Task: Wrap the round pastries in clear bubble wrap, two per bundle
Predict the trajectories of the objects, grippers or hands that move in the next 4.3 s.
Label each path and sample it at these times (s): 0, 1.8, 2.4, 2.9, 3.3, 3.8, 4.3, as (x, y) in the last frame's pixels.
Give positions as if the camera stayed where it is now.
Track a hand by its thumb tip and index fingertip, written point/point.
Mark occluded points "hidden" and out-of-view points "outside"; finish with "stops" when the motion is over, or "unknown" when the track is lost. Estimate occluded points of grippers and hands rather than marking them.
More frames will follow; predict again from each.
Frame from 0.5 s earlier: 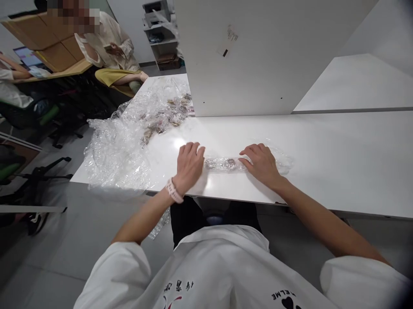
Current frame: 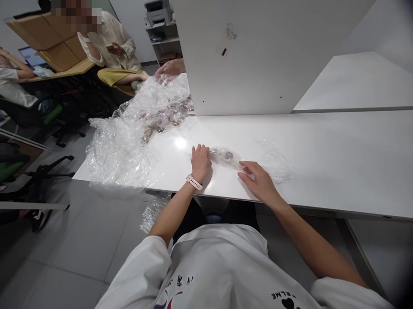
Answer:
bubble-wrapped pastry bundle: (227, 159) (293, 95) (293, 95) hidden hidden hidden hidden
clear bubble wrap sheet: hidden (144, 109) (210, 161) (252, 157) (254, 162) (245, 161) (253, 162)
golden round pastry: hidden hidden hidden hidden (180, 136) (181, 152) (170, 155)
purple round pastry: hidden hidden hidden hidden (182, 132) (182, 141) (170, 151)
left hand: (205, 153)/(211, 151) (134, 90)/(141, 98) (198, 153)/(201, 154) (183, 123)/(174, 113) (189, 146)/(187, 139) (178, 135)/(172, 124) (170, 163)/(175, 157)
right hand: (239, 172)/(237, 164) (299, 129)/(301, 126) (235, 162)/(235, 158) (249, 164)/(248, 150) (253, 180)/(246, 180) (245, 180)/(242, 182) (288, 189)/(276, 182)

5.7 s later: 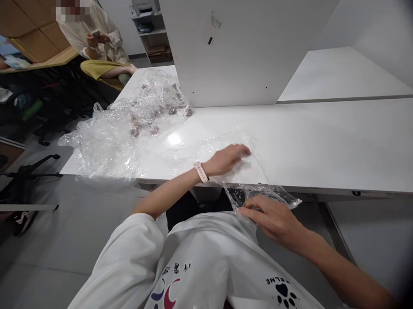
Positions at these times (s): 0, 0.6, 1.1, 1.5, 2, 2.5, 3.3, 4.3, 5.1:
clear bubble wrap sheet: (236, 168) (233, 154) (224, 152) (222, 158) (220, 154) (216, 152) (229, 159) (295, 96) hidden
golden round pastry: hidden (217, 159) (212, 161) (209, 162) (207, 159) (206, 144) (229, 159) (296, 95) hidden
purple round pastry: hidden (238, 163) (238, 164) (237, 164) (233, 153) (228, 158) hidden hidden hidden
left hand: (237, 159)/(245, 158) (208, 143)/(222, 151) (217, 172)/(217, 154) (206, 165)/(208, 155) (202, 155)/(202, 151) (200, 142)/(205, 139) (224, 155)/(223, 153) (164, 132)/(162, 127) (171, 124)/(174, 126)
right hand: (261, 207)/(243, 209) (218, 130)/(219, 133) (228, 171)/(221, 158) (238, 176)/(230, 159) (233, 149)/(233, 140) (229, 163)/(226, 155) (231, 158)/(226, 149) (292, 106)/(299, 100) (177, 124)/(179, 127)

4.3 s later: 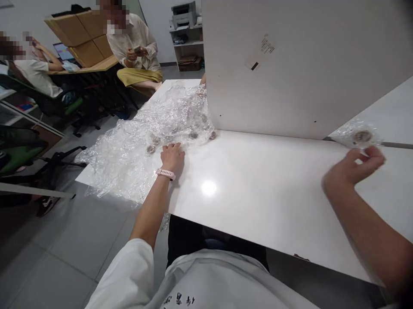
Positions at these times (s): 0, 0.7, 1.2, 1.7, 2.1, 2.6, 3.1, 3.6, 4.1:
clear bubble wrap sheet: hidden hidden (205, 138) (216, 164) (227, 188) (255, 213) (260, 203) (241, 197) (229, 195)
pink round pastry: hidden (194, 165) (217, 196) hidden hidden hidden (354, 205) (238, 208) (235, 208)
brown round pastry: hidden (202, 147) (243, 192) (246, 186) (271, 198) (301, 201) (345, 205) (227, 210) (220, 210)
left hand: (182, 152)/(181, 146) (191, 150)/(194, 149) (217, 140)/(221, 151) unknown
right hand: (353, 149)/(366, 142) (198, 148)/(199, 149) (234, 190)/(232, 184) (215, 201)/(209, 195) (263, 196)/(261, 187) unknown

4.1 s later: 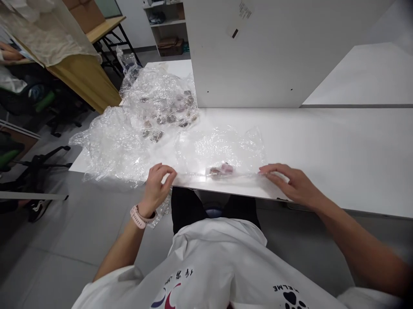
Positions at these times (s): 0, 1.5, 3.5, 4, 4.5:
clear bubble wrap sheet: (221, 156) (222, 157) (355, 93) (327, 91) (327, 91)
pink round pastry: (226, 169) (232, 158) (355, 96) hidden hidden
brown round pastry: (214, 172) (212, 159) hidden hidden hidden
left hand: (175, 173)/(176, 177) (200, 153)/(203, 147) (216, 134)/(216, 130) (158, 96)/(143, 87) (201, 109)/(202, 108)
right hand: (266, 175)/(261, 175) (238, 151)/(239, 150) (357, 99)/(365, 94) (333, 101)/(344, 94) (261, 144)/(254, 137)

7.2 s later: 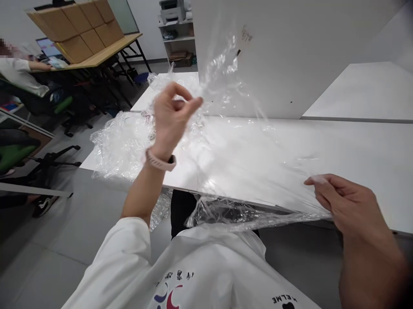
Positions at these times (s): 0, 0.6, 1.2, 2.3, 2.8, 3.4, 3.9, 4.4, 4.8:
clear bubble wrap sheet: (248, 159) (252, 181) (252, 177) (251, 174) (249, 175) (251, 170) (257, 171) (246, 179) (243, 168)
golden brown round pastry: hidden hidden (192, 140) (186, 144) (189, 142) (260, 169) (252, 181) stops
left hand: (205, 103)/(191, 106) (180, 117)/(175, 122) (186, 137)/(190, 140) (179, 127)/(181, 124) (188, 145)/(192, 143) (259, 180)/(271, 178) (210, 198)/(233, 199) (202, 184)/(206, 180) (213, 153)/(209, 163)
right hand: (312, 178)/(307, 183) (251, 171)/(248, 160) (253, 171)/(250, 160) (251, 168)/(250, 158) (252, 167)/(251, 155) (252, 154)/(256, 143) (288, 223)/(280, 208) (296, 218)/(287, 209) (276, 172)/(273, 175)

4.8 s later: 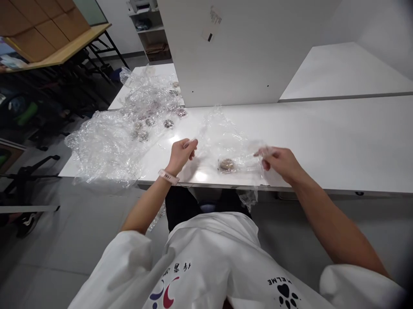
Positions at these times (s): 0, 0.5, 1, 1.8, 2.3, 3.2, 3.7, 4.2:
clear bubble wrap sheet: (227, 154) (226, 152) (222, 152) (220, 152) (217, 150) (261, 147) (270, 119) (281, 82)
golden brown round pastry: (226, 165) (225, 157) (221, 159) (217, 153) (211, 147) (253, 139) (267, 108) (281, 80)
left hand: (197, 143)/(195, 154) (218, 168)/(228, 152) (216, 154)/(219, 146) (214, 151)/(212, 148) (205, 148)/(208, 141) (214, 156)/(214, 153) (201, 166)/(200, 156) (178, 151)/(176, 142)
right hand: (258, 154)/(256, 158) (237, 169)/(232, 153) (232, 155)/(229, 154) (227, 149)/(226, 149) (223, 163)/(223, 153) (254, 144)/(256, 143) unknown

